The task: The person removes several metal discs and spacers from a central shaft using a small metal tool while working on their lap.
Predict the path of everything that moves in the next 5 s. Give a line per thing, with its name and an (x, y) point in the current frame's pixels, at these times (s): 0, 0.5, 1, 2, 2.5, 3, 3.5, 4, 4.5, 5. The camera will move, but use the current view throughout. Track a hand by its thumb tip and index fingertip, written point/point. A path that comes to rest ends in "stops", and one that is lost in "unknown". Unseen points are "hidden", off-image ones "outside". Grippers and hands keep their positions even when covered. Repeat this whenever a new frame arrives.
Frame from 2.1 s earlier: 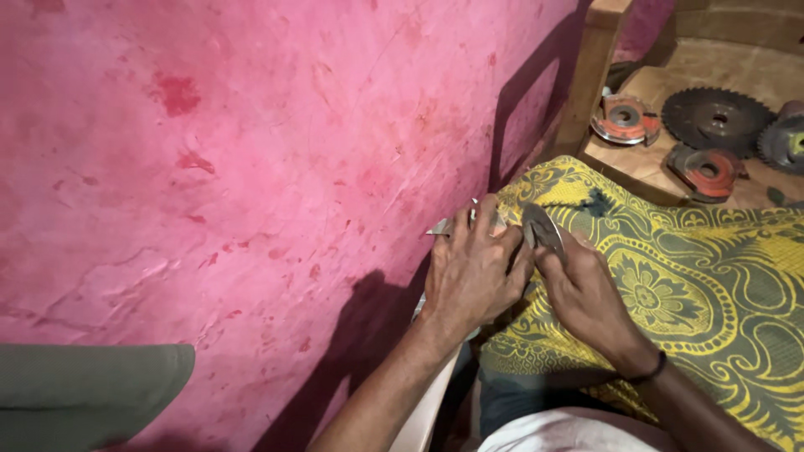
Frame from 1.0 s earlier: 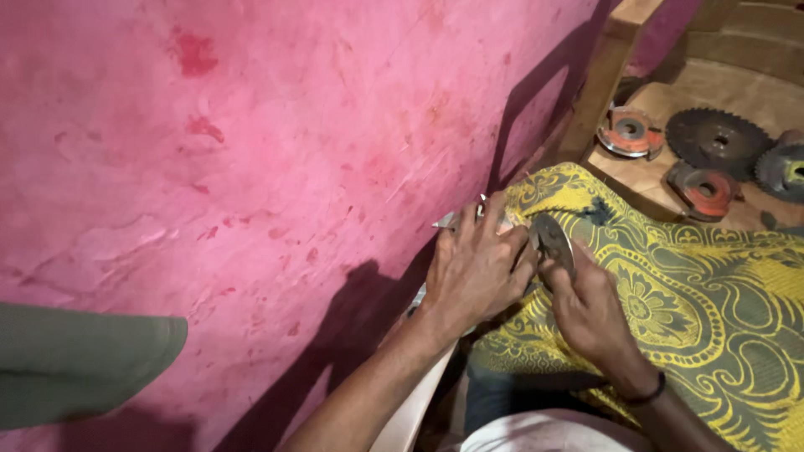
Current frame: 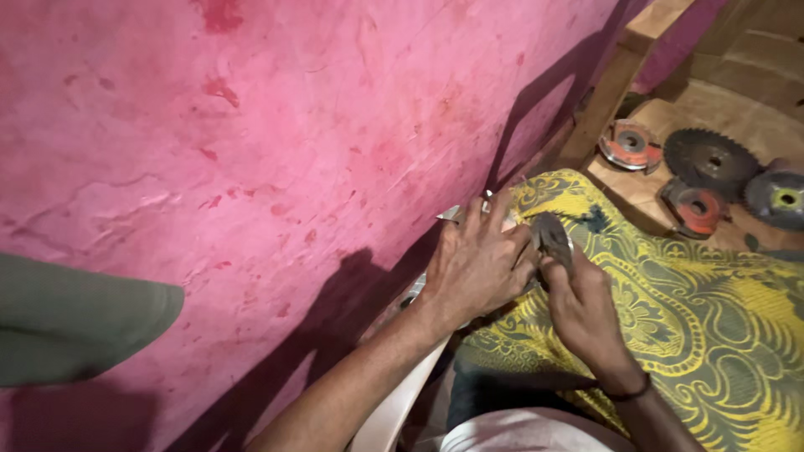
right hand: (550, 259)/(545, 253) (549, 259)/(540, 246) (550, 262)/(545, 254) (551, 261)/(542, 252) (550, 256)/(542, 243) (551, 256)/(543, 232) (549, 257)/(541, 244) (552, 255)/(545, 229) (549, 256)/(539, 247) (548, 256)/(541, 226)

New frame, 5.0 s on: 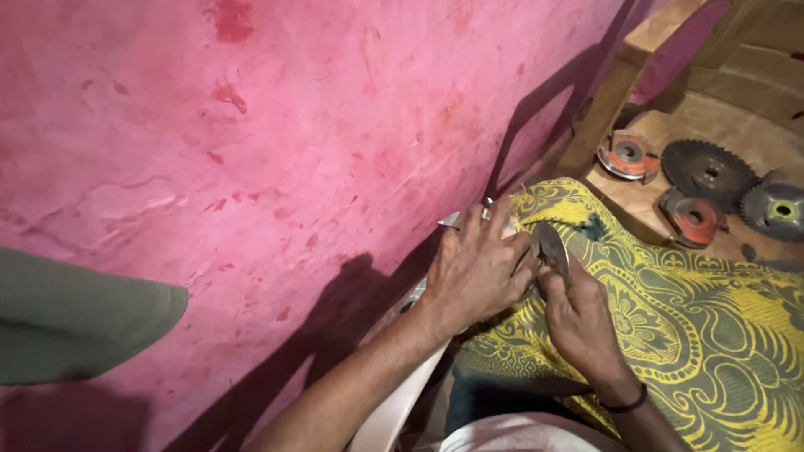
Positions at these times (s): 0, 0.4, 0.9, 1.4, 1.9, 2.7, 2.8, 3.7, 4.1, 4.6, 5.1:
grey abrasive disc: (549, 255) (562, 252) (567, 297) (568, 298) (573, 298) (574, 298) (575, 298) (602, 273) (575, 263) (563, 263) (564, 260)
orange and steel cutter head: (485, 244) (498, 248) (511, 259) (517, 258) (524, 268) (515, 269) (514, 269) (512, 265) (504, 259) stops
left hand: (531, 264)/(516, 243) (541, 272)/(528, 238) (543, 266)/(529, 239) (547, 282)/(527, 252) (552, 288)/(547, 254) (546, 297)/(545, 257) (545, 298)/(544, 258) (537, 296)/(546, 241) (546, 281)/(533, 236) (542, 272)/(527, 231) (543, 274)/(527, 233)
right hand: (547, 260)/(540, 230) (565, 257)/(553, 240) (578, 288)/(570, 283) (574, 292)/(564, 292) (578, 288)/(568, 287) (577, 292)/(572, 278) (577, 291)/(572, 277) (605, 274)/(591, 256) (576, 263)/(568, 243) (569, 259)/(569, 245) (564, 258)/(560, 234)

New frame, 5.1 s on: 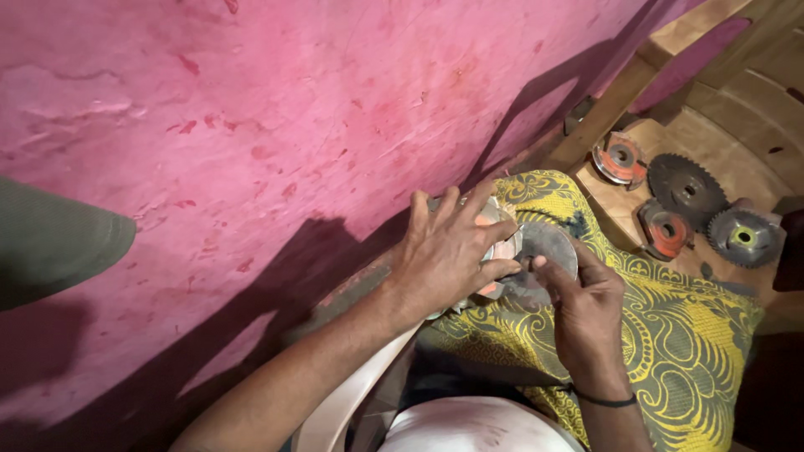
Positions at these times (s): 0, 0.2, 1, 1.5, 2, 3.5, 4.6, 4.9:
grey abrasive disc: (539, 264) (540, 259) (531, 256) (535, 261) (530, 254) (522, 253) (538, 258) (534, 257)
orange and steel cutter head: (479, 249) (478, 248) (480, 251) (482, 252) (479, 248) (486, 255) (494, 257) (493, 258)
left hand: (516, 274)/(509, 228) (515, 276)/(506, 233) (512, 275)/(507, 236) (515, 274)/(502, 245) (515, 273)/(504, 241) (518, 271)/(524, 240) stops
right hand: (540, 262)/(541, 236) (543, 256)/(538, 227) (530, 262)/(518, 234) (533, 259)/(527, 232) (531, 258)/(521, 239) (521, 272)/(524, 242) (538, 269)/(543, 227) (535, 271)/(541, 229)

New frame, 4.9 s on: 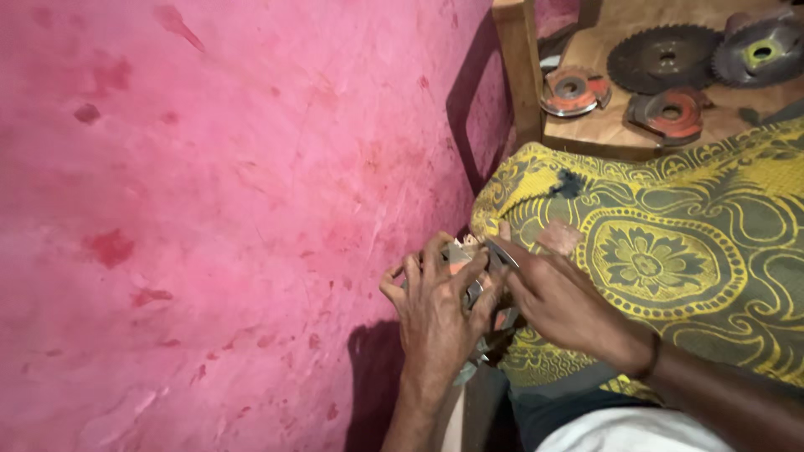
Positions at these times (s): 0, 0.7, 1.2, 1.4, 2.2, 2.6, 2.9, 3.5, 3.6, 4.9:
left hand: (500, 283)/(484, 255) (496, 285)/(483, 255) (493, 285)/(482, 258) (493, 291)/(484, 257) (489, 291)/(478, 257) (487, 294)/(479, 263) (487, 292)/(477, 261) (492, 289)/(476, 261) (492, 290)/(477, 263) (487, 285)/(472, 260)

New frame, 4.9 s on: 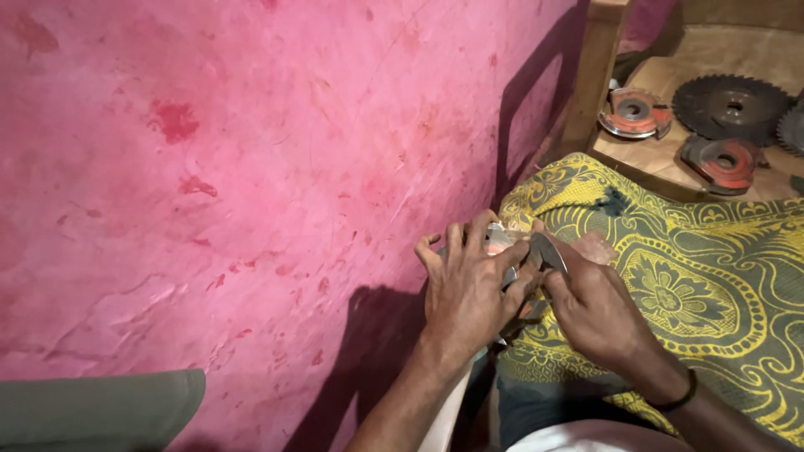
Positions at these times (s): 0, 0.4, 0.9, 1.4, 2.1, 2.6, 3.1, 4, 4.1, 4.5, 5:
grey abrasive disc: (548, 255) (546, 249) (548, 250) (543, 247) (542, 244) (547, 256) (599, 273) (584, 289) stops
orange and steel cutter head: (501, 272) (500, 269) (503, 273) (497, 266) (497, 267) (499, 273) (506, 280) (483, 286) (483, 285) (504, 289) (507, 290)
left hand: (535, 273)/(524, 245) (534, 273)/(522, 245) (528, 283)/(525, 246) (536, 273)/(520, 245) (524, 277)/(522, 242) (535, 277)/(526, 242) (544, 291)/(526, 251) (500, 311)/(483, 247) (497, 309)/(483, 246) (528, 322)/(540, 263) (528, 331)/(541, 282)
right hand: (553, 266)/(538, 223) (550, 267)/(539, 232) (549, 262)/(535, 223) (549, 264)/(531, 224) (550, 260)/(532, 225) (545, 263)/(523, 226) (613, 256)/(588, 251) (593, 274)/(592, 258) (591, 276)/(587, 254) (593, 278)/(590, 254) (582, 285)/(583, 265)

